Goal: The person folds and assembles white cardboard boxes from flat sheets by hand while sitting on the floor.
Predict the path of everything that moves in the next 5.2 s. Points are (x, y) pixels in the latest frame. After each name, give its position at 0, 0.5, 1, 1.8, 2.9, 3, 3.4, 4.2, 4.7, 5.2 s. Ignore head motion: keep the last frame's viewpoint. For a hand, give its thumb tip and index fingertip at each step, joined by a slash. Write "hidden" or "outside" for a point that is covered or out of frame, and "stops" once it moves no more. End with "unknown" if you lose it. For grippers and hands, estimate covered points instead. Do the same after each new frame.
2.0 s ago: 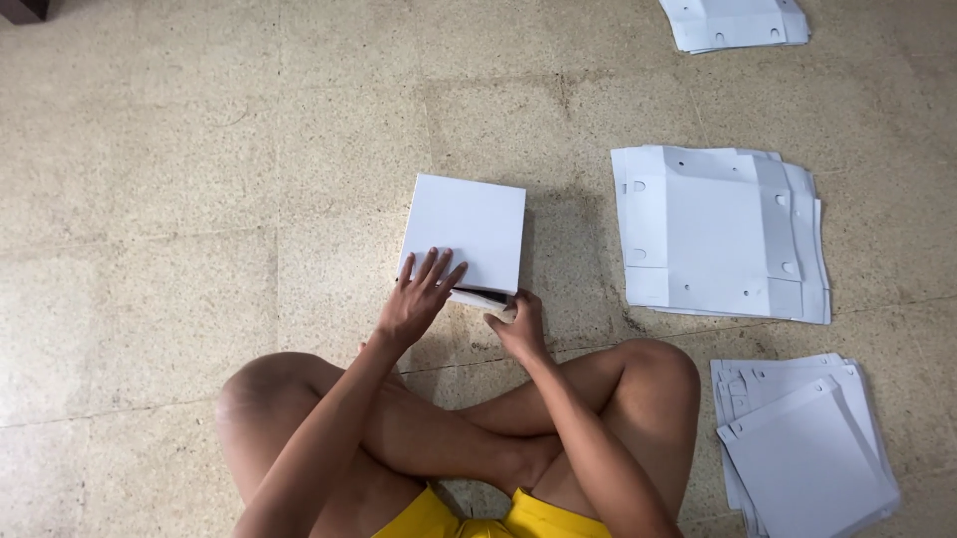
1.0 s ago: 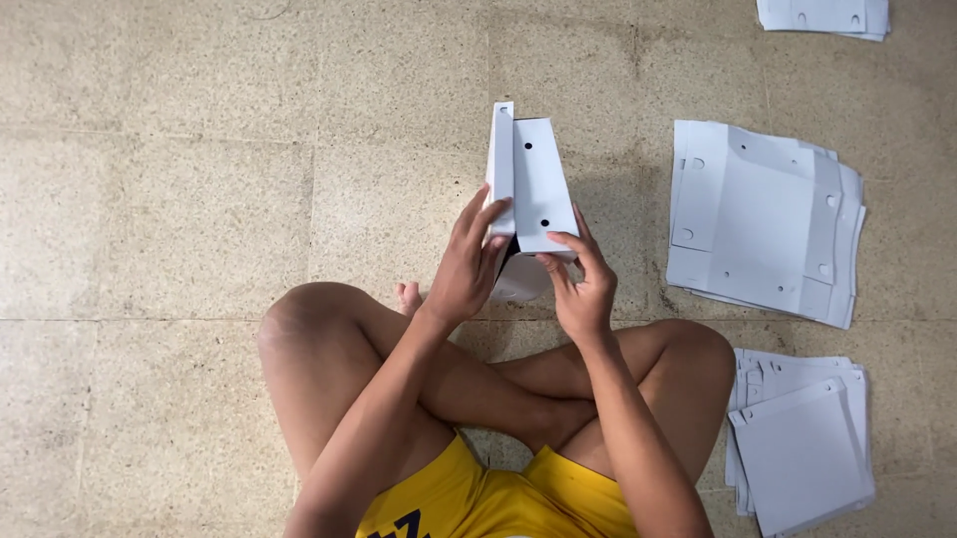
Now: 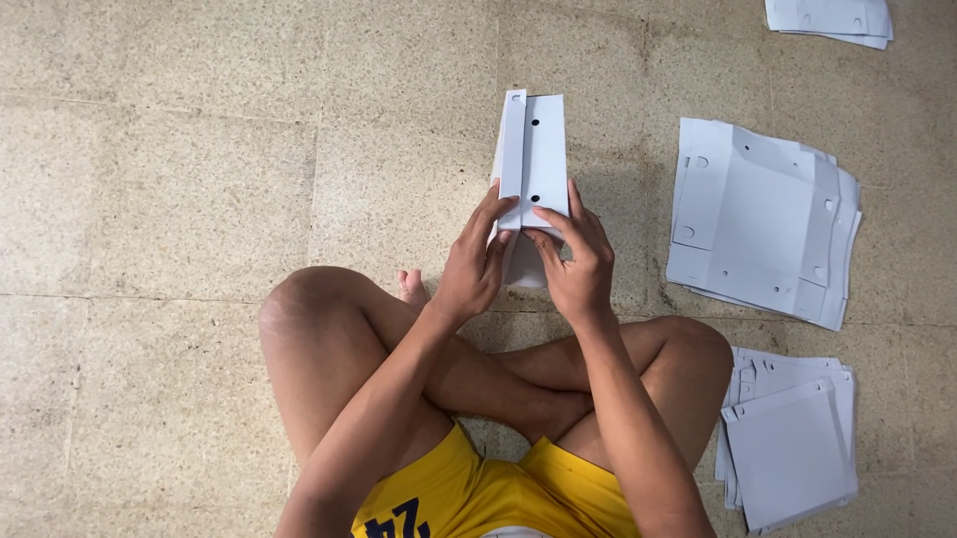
white cardboard box with lid: (529, 181) (524, 216) (535, 199) (521, 204) (515, 202) (513, 192) (444, 94) (353, 63) stops
left hand: (505, 229)/(517, 198) (498, 214)/(501, 204) (482, 248)/(482, 186) (521, 291)/(524, 213) (535, 283)/(552, 231) (542, 277)/(555, 227) (535, 222)/(534, 164) (491, 180)/(487, 141) (533, 240)/(545, 211) (520, 283)/(525, 272)
right hand: (530, 230)/(538, 208) (533, 239)/(530, 218) (553, 282)/(585, 206) (601, 279)/(580, 256) (530, 273)/(541, 229) (513, 274)/(533, 225) (455, 159)/(461, 108) (584, 165)/(620, 139) (716, 390)/(711, 407) (663, 399)/(646, 404)

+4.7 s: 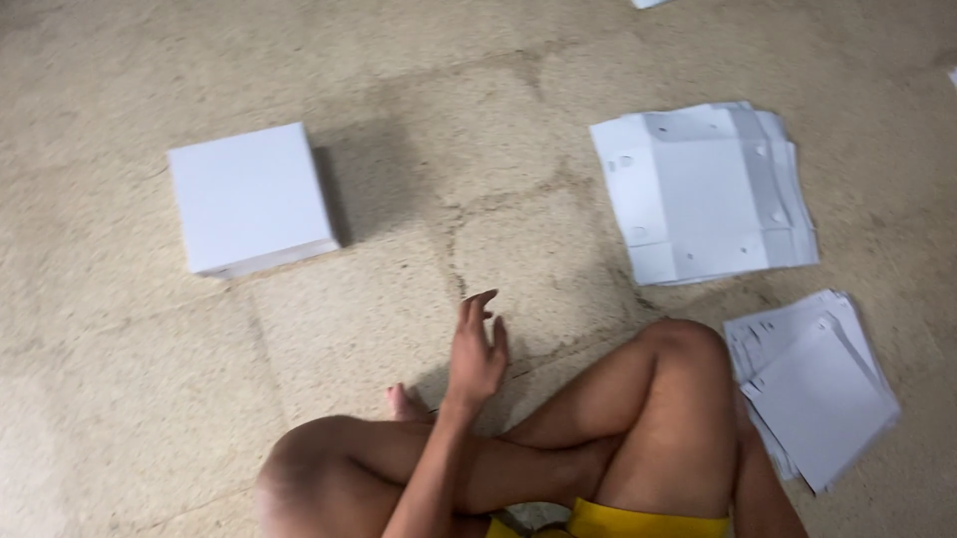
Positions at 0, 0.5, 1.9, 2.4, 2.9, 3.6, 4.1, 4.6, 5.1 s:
white and grey die-cut cardboard sheet: (694, 196) (694, 196) (694, 196) (694, 189) (706, 192) (733, 179) (521, 140) (503, 266) (493, 266)
left hand: (497, 324)/(497, 291) (504, 353)/(504, 337) (697, 287)/(694, 242) (657, 273)/(673, 248) (680, 267)/(682, 250) (694, 207)/(708, 190) (458, 207)/(455, 221) (490, 314)/(469, 272) (496, 321)/(473, 285)
right hand: (729, 361)/(731, 375) (684, 393)/(671, 403) (694, 356)/(700, 370) (696, 354)/(703, 370) (692, 361)/(702, 372) (697, 357)/(707, 370) (681, 362)/(687, 367) (680, 356)/(684, 362) (569, 298)/(604, 269)

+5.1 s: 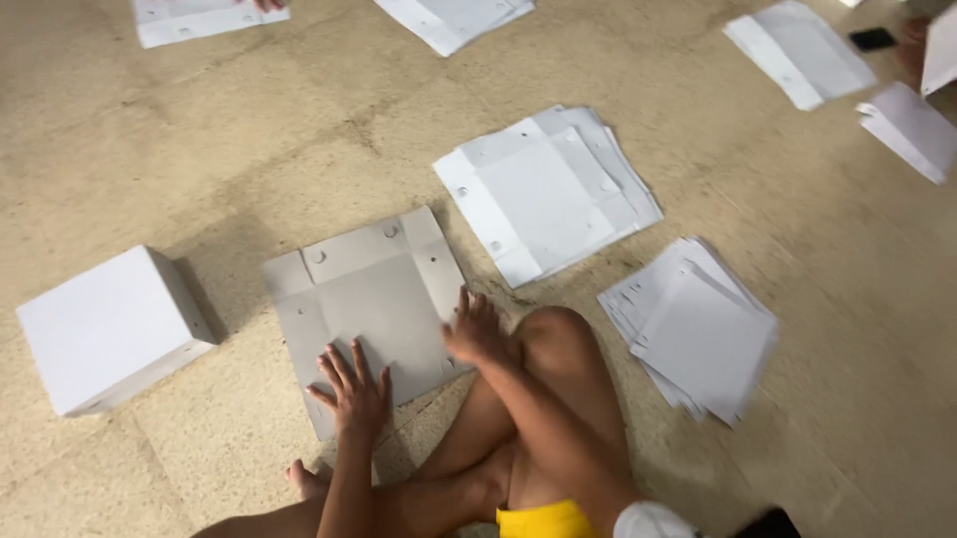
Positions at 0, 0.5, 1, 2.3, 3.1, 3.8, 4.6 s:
left hand: (386, 368)/(355, 342) (386, 371)/(369, 340) (431, 363)/(416, 334) (422, 362)/(408, 332) (422, 362)/(407, 331) (418, 361)/(395, 328) (422, 360)/(394, 329)
right hand: (441, 324)/(467, 286) (419, 347)/(403, 325) (429, 331)/(432, 329) (406, 246)/(408, 247) (418, 312)/(400, 284) (399, 318)/(388, 287) (393, 295)/(384, 268)

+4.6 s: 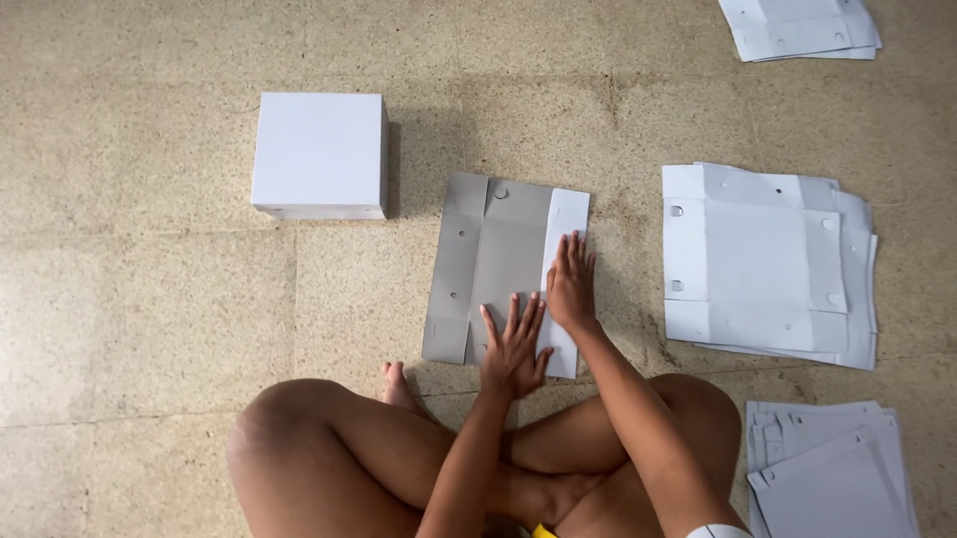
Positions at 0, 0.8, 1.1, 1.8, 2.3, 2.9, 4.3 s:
white and grey die-cut cardboard sheet: (507, 275) (505, 276) (506, 268) (527, 275) (523, 293) stops
left hand: (552, 347)/(544, 302) (422, 299)/(397, 276) (444, 273)/(432, 262) (493, 306)/(499, 268) (488, 319)/(487, 302) (493, 273)/(494, 272) (498, 259)/(490, 221)
right hand: (554, 266)/(562, 236) (559, 322)/(557, 293) (559, 318)/(553, 285) (556, 317)/(547, 278) (552, 325)/(544, 298) (546, 264)/(547, 265) (539, 252)/(549, 218)

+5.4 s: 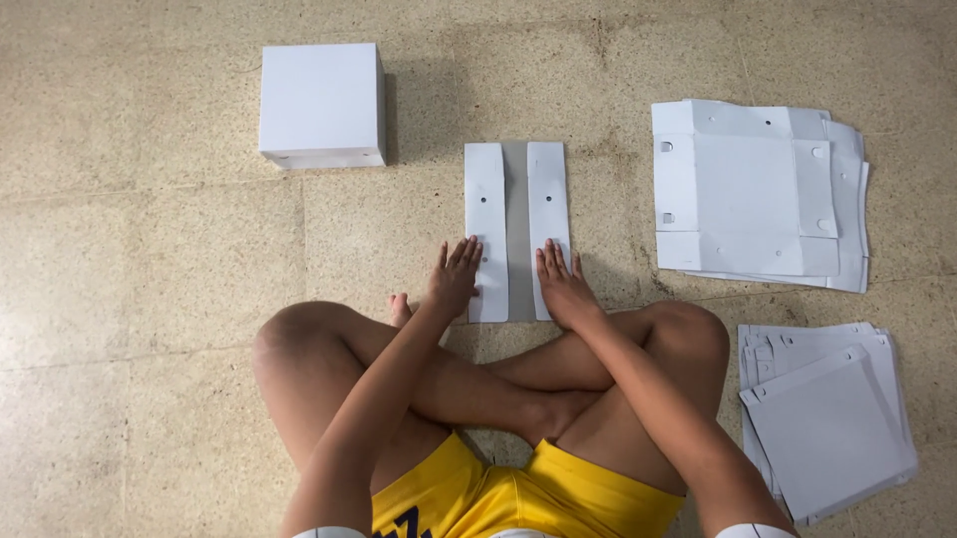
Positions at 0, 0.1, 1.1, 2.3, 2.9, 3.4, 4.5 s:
white and grey die-cut cardboard sheet: (517, 232) (514, 230) (514, 222) (510, 217) stops
left hand: (475, 295)/(480, 245) (478, 304)/(479, 247) (465, 299)/(474, 244) (462, 279)/(464, 230) (471, 261)/(483, 258) (465, 270)/(465, 234) (468, 284)/(464, 244)
right hand: (552, 287)/(538, 252) (548, 284)/(536, 250) (548, 290)/(548, 256) (550, 278)/(553, 237) (535, 289)/(537, 249) (551, 278)/(541, 240) (556, 277)/(535, 249)

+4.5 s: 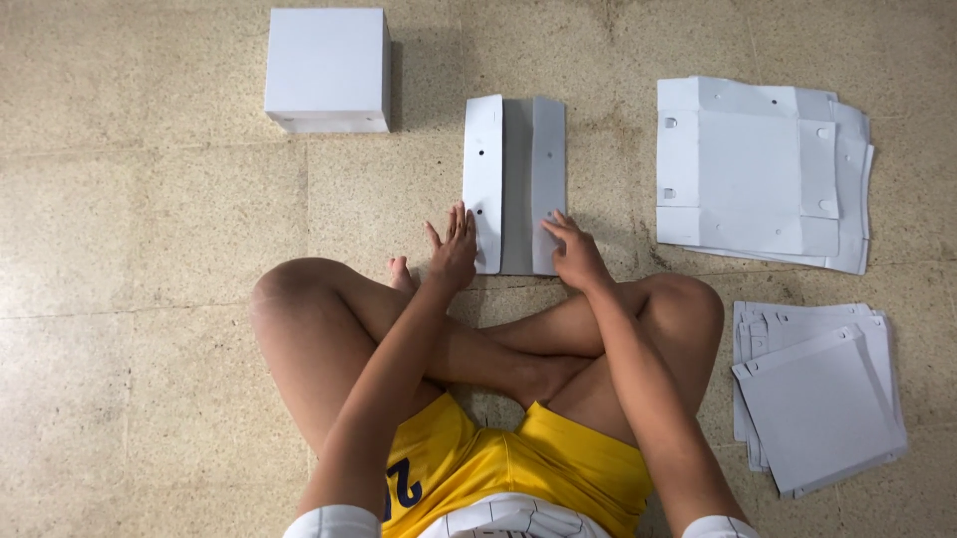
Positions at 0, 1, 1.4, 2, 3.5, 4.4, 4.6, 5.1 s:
left hand: (473, 255)/(470, 215) (482, 259)/(480, 213) (483, 255)/(479, 214) (487, 239)/(487, 189) (440, 240)/(447, 222) (433, 222)/(440, 217) (453, 251)/(441, 222) (471, 250)/(448, 214)
right hand: (560, 248)/(540, 219) (535, 256)/(535, 213) (527, 249)/(530, 216) (529, 239)/(541, 196) (574, 258)/(577, 218) (570, 227)/(563, 226) (557, 244)/(562, 226) (538, 263)/(556, 216)

